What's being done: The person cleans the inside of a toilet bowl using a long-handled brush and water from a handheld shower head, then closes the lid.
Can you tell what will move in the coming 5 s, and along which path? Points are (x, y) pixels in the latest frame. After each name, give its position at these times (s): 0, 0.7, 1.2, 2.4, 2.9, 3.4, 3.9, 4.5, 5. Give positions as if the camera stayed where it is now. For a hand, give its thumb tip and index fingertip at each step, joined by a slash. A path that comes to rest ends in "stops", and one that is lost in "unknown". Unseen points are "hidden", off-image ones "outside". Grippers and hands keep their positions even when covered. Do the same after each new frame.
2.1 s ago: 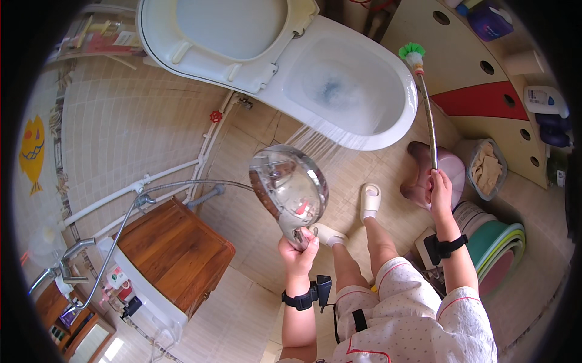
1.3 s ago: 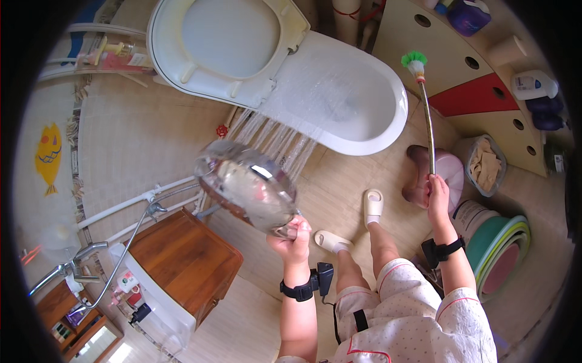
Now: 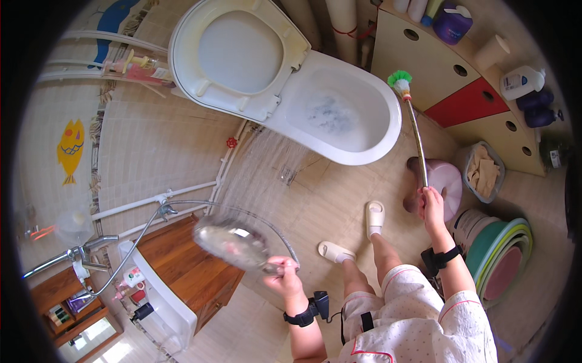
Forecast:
chrome handheld shower head: (235, 245) (172, 235) (203, 264) (166, 304) stops
long-handled toilet brush with green bristles: (414, 125) (424, 114) (414, 111) (286, 169) (363, 165) (362, 150) (357, 152) (352, 176) (369, 147)
left hand: (288, 260)/(283, 262) (253, 233)/(243, 233) (243, 280)/(245, 289) (130, 270)/(121, 262) (121, 247)/(111, 249) (150, 255)/(127, 244) (161, 210)/(136, 186) (129, 125)/(121, 106) (174, 26)/(180, 30)
right hand: (426, 188)/(421, 193) (436, 183)/(430, 189) (432, 173)/(427, 183) (315, 224)/(309, 233) (370, 228)/(364, 234) (387, 195)/(384, 201) (371, 197)/(375, 200) (357, 209)/(357, 216) (378, 184)/(377, 190)

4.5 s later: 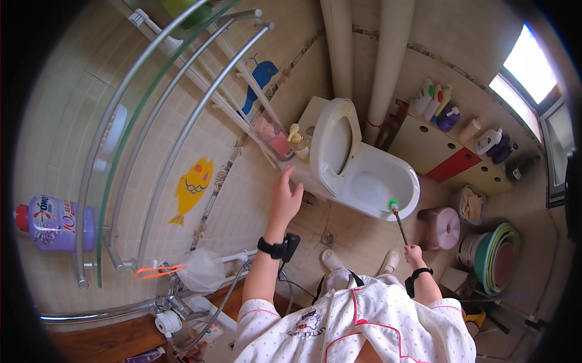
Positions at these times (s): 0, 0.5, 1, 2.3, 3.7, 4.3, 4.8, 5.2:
long-handled toilet brush with green bristles: (400, 226) (408, 205) (412, 217) (419, 203) (399, 138) (374, 146) (370, 143) (387, 140)
left hand: (300, 184)/(292, 167) (325, 118)/(324, 122) (298, 134)/(296, 133) (281, 107)/(279, 109) (385, 314)/(381, 313) (416, 318)/(409, 318) (426, 313)/(420, 315) (409, 300)/(400, 301)
right hand: (406, 246)/(407, 251) (416, 228)/(416, 232) (421, 242)/(420, 246) (427, 230)/(427, 234) (415, 150)/(416, 153) (381, 150)/(384, 152) (377, 150)/(377, 144) (416, 162)/(413, 152)

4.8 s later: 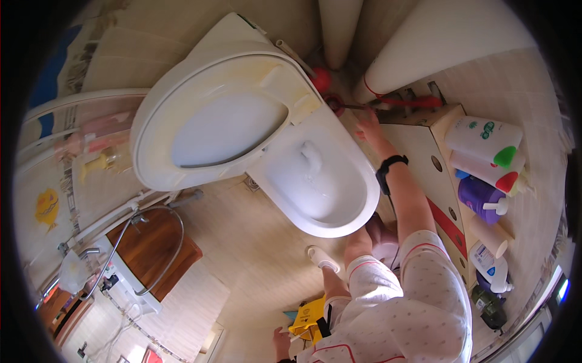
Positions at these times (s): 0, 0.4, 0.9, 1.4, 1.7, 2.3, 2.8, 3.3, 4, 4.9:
long-handled toilet brush with green bristles: (353, 107) (379, 123) (379, 123) (379, 123) (379, 123) (379, 123) (379, 123) hidden hidden hidden
left hand: (285, 333)/(282, 327) (278, 312)/(271, 305) (272, 315)/(268, 311) (280, 322)/(276, 319) (268, 316)/(265, 312) (272, 317)/(268, 312) (272, 320)/(267, 315) (274, 321)/(278, 318) (301, 333)/(303, 331) (291, 351)/(295, 350)
right hand: (359, 122)/(367, 112) (395, 186)/(405, 167) (391, 271)/(399, 258) (391, 278)/(396, 265) (384, 276)/(387, 264) (394, 274)/(396, 267) (392, 275)/(394, 268) (389, 264)/(387, 269) (265, 273)/(266, 266) (208, 315)/(209, 312)

